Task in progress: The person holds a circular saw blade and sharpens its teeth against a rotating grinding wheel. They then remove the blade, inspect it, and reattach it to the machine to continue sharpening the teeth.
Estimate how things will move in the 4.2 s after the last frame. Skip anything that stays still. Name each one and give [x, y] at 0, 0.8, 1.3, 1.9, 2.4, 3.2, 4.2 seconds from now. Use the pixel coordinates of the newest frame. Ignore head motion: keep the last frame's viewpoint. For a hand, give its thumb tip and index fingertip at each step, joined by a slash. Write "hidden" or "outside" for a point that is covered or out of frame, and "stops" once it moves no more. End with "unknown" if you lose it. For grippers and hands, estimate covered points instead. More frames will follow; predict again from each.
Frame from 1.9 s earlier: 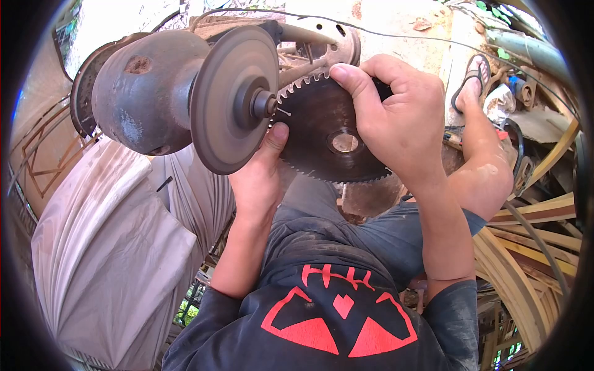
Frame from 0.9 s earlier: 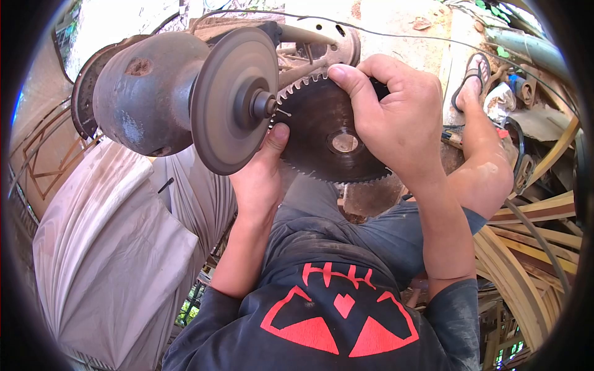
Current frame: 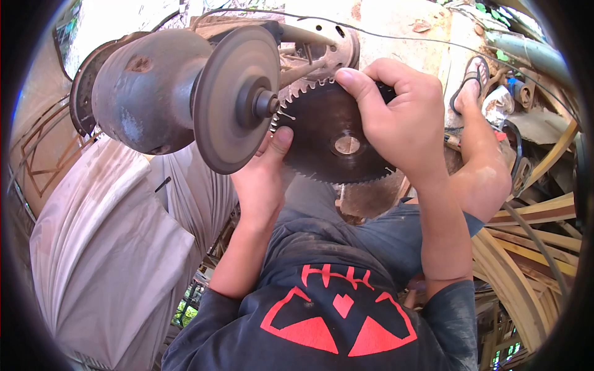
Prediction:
black circular saw blade: [342, 137] [363, 164] [366, 156] [340, 140] [337, 142] stops
left hand: [288, 125]/[271, 109] [348, 187]/[340, 187] [343, 179]/[335, 176] [286, 130]/[275, 118] [280, 127]/[265, 113] stops
right hand: [346, 74]/[360, 91] [406, 96]/[397, 106] [397, 90]/[394, 99] [346, 86]/[357, 97] [339, 87]/[361, 106] [334, 88]/[360, 104] [333, 91]/[357, 104]

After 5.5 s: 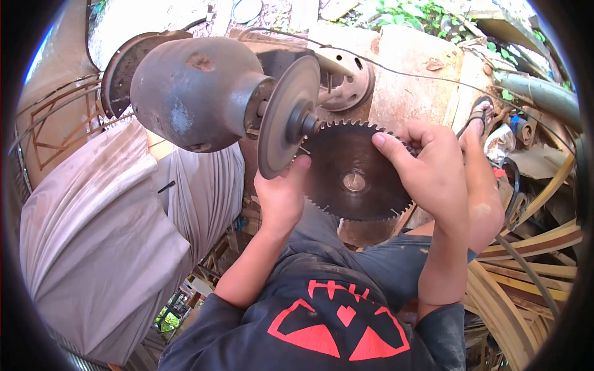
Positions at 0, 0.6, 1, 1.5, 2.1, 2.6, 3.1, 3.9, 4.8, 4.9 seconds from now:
left hand: [307, 155]/[293, 134] [315, 157]/[293, 125] [317, 159]/[293, 122] [319, 160]/[299, 127] [319, 156]/[301, 129] [309, 146]/[303, 138] [312, 146]/[301, 131] [313, 147]/[299, 133] [315, 154]/[299, 130] [314, 154]/[298, 130]
right hand: [381, 141]/[395, 151] [372, 132]/[386, 138] [372, 131]/[388, 138] [373, 125]/[393, 142] [375, 123]/[390, 140] [373, 129]/[393, 144] [369, 134]/[389, 148] [363, 135]/[394, 153] [358, 133]/[389, 148] [357, 131]/[389, 147]

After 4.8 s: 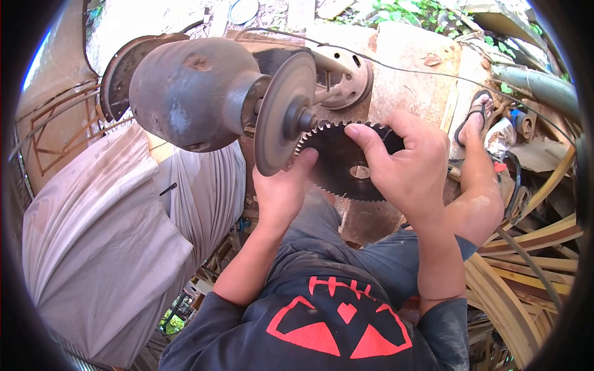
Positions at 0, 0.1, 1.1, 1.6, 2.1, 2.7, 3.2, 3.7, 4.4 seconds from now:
left hand: [314, 151]/[298, 128] [313, 151]/[296, 127] [309, 146]/[290, 119] stops
right hand: [355, 128]/[387, 142] [354, 126]/[387, 141] [355, 117]/[387, 136] [354, 116]/[386, 134] [353, 115]/[381, 127] [355, 115]/[383, 126] [355, 113]/[384, 129] [355, 115]/[386, 134] [353, 118]/[385, 134]

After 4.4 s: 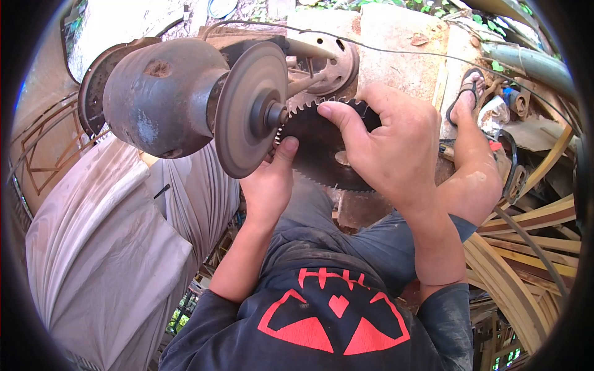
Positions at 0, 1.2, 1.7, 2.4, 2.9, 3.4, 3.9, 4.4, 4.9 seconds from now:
left hand: [293, 138]/[270, 111] [295, 135]/[279, 118] [292, 137]/[272, 112] [300, 146]/[277, 116] [293, 144]/[261, 110] [296, 141]/[266, 109] [306, 139]/[282, 108] [303, 140]/[279, 111] [302, 144]/[277, 116]
right hand: [330, 107]/[367, 121] [328, 106]/[360, 111] [332, 107]/[368, 121] [341, 112]/[368, 124] [366, 117]/[372, 125] [368, 105]/[375, 113] [354, 110]/[368, 112] [350, 108]/[368, 111] [362, 98]/[369, 103]

